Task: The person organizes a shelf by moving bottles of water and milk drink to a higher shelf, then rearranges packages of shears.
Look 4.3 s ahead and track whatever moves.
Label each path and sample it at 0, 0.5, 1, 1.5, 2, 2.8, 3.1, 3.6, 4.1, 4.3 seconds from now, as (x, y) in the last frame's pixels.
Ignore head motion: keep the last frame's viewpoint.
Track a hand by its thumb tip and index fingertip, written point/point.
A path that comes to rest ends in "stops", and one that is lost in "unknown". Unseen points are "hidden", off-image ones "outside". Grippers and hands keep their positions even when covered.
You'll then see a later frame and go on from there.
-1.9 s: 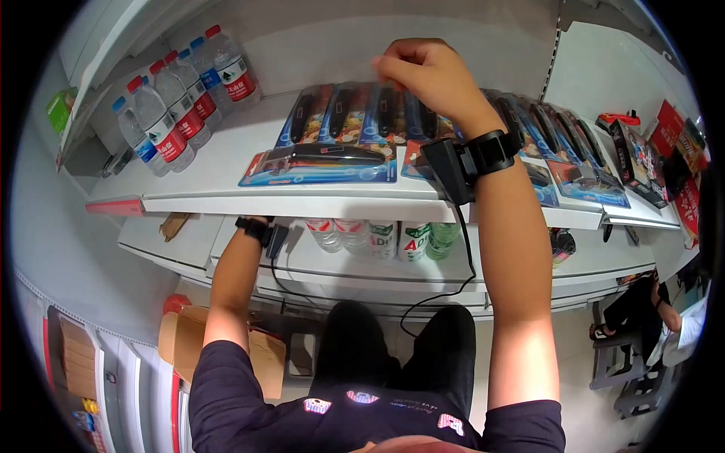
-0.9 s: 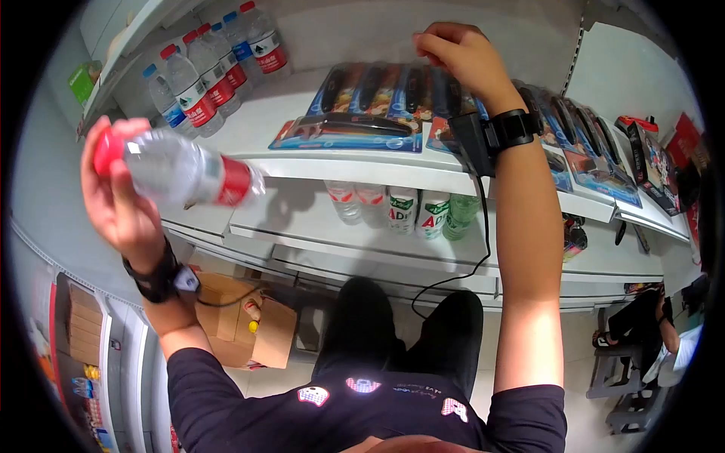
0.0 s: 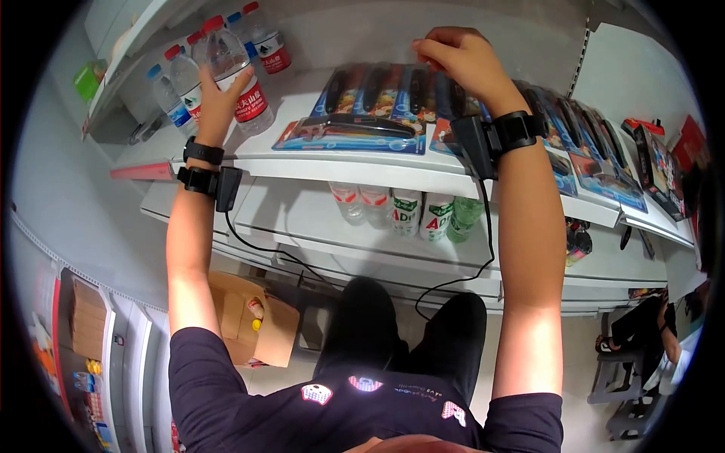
red-label water bottle: (238, 79) (250, 69) (253, 55) (254, 56) (252, 59) (248, 77) stops
clear ribbed bottle with red cap: hidden hidden hidden hidden hidden hidden hidden hidden (290, 216) (261, 257)
left hand: (253, 70)/(227, 53) (269, 91)/(259, 80) (262, 78)/(257, 67) (263, 83)/(250, 91) (263, 83)/(247, 91) (281, 234)/(277, 232) (306, 175)/(307, 169) (325, 133)/(324, 122) (296, 221)/(282, 193) (282, 270)/(254, 228)
right hand: (419, 43)/(422, 51) (421, 41)/(422, 53) (418, 49)/(421, 59) (411, 50)/(413, 61) (408, 51)/(415, 62) (408, 49)/(417, 66) (412, 48)/(421, 63) (410, 52)/(419, 67) stops

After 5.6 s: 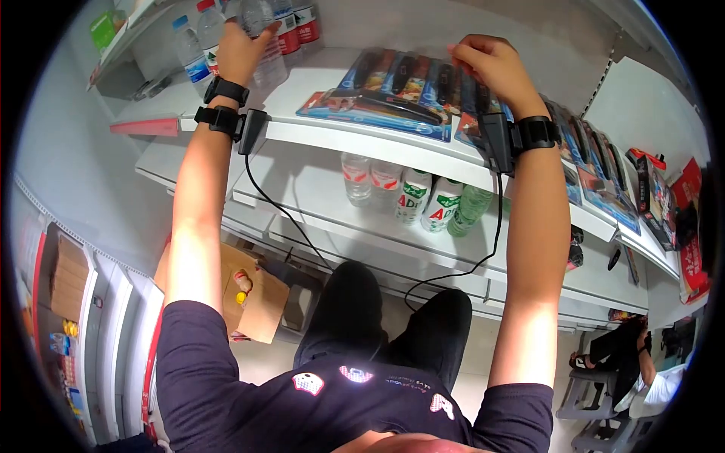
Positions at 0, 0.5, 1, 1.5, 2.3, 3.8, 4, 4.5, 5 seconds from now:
left hand: (279, 25)/(239, 19) (285, 57)/(247, 61) (281, 56)/(251, 70) (278, 55)/(249, 69) (274, 64)/(264, 74) (335, 103)/(346, 94) (315, 105)/(334, 92) (335, 149)/(345, 151) (337, 200)/(328, 177)
right hand: (453, 46)/(457, 59) (453, 46)/(455, 59) (453, 48)/(455, 61) (451, 49)/(455, 60) (456, 53)/(457, 67) (456, 48)/(458, 62) (457, 55)/(459, 69) (454, 50)/(454, 63) (475, 16)/(476, 34)

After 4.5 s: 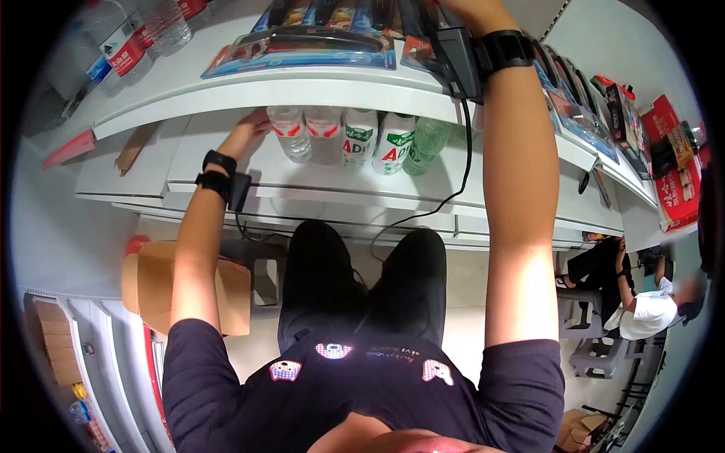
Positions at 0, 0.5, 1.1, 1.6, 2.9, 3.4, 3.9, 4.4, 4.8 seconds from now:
green-label water bottle: hidden (483, 144) (483, 144) hidden (163, 24) (145, 32) (142, 43) stops
left hand: (262, 106)/(275, 105) (276, 162)/(262, 139) unknown
right hand: outside outside (475, 176)/(472, 177) (477, 110)/(482, 99) (103, 16)/outside (113, 45)/(153, 16) (123, 55)/(137, 39) (120, 61)/(144, 32) (123, 60)/(155, 16)

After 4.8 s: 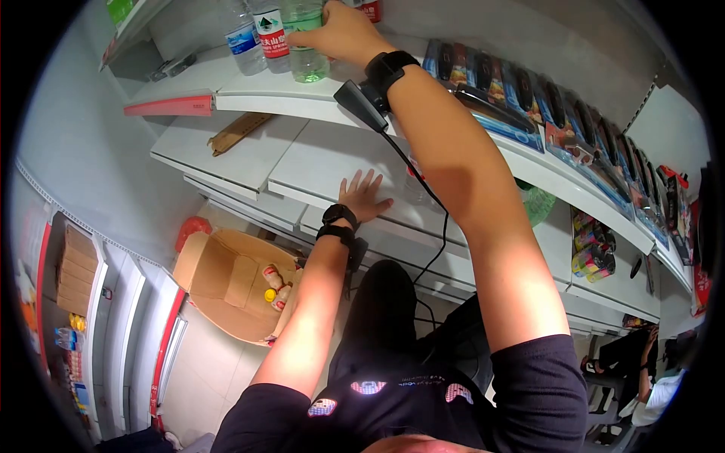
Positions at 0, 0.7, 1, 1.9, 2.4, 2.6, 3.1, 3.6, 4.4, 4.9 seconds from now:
right hand: (289, 42)/(324, 16) (288, 43)/(324, 28) (286, 51)/(330, 21) (294, 50)/(333, 17) (296, 47)/(334, 17) (309, 41)/(330, 23) (292, 49)/(331, 16) (291, 53)/(333, 19) (523, 296)/(524, 280) (576, 184)/(581, 174)

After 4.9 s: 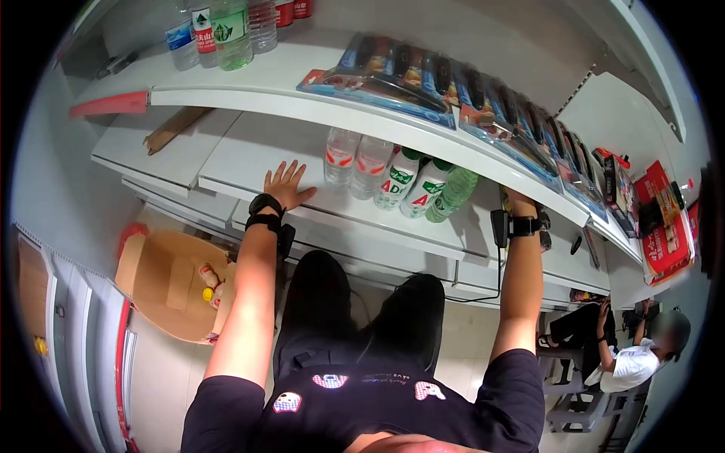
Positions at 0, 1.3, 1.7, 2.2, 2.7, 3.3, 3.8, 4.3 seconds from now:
green-label water bottle: (453, 194) (354, 106) (322, 4) outside (328, 4) (324, 11) (324, 6) hidden
right hand: (503, 166)/(508, 157) outside outside outside outside (324, 0)/(343, 2) outside (408, 320)/(394, 288)

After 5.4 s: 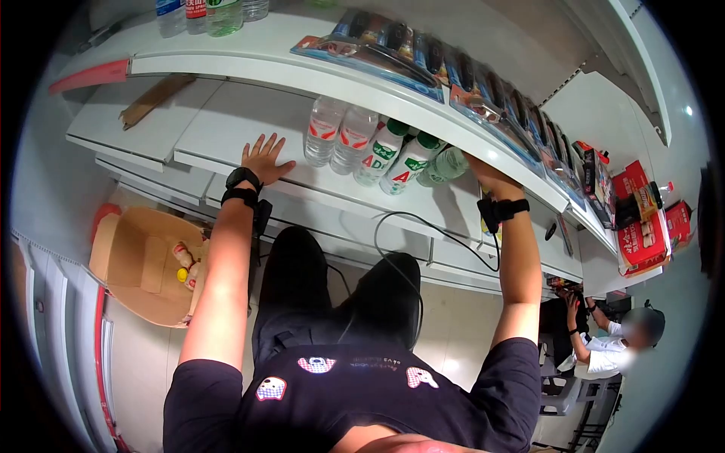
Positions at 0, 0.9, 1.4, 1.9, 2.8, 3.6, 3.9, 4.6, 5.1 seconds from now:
green-label water bottle: (445, 166) (368, 170) outside outside outside stops
green-label water bottle: hidden hidden hidden hidden hidden hidden hidden (470, 223) (335, 53)
right hand: (465, 144)/(472, 127) outside outside outside (355, 259)/(343, 240) (498, 133)/(504, 125) (497, 136)/(504, 128) (484, 197)/(500, 193) outside

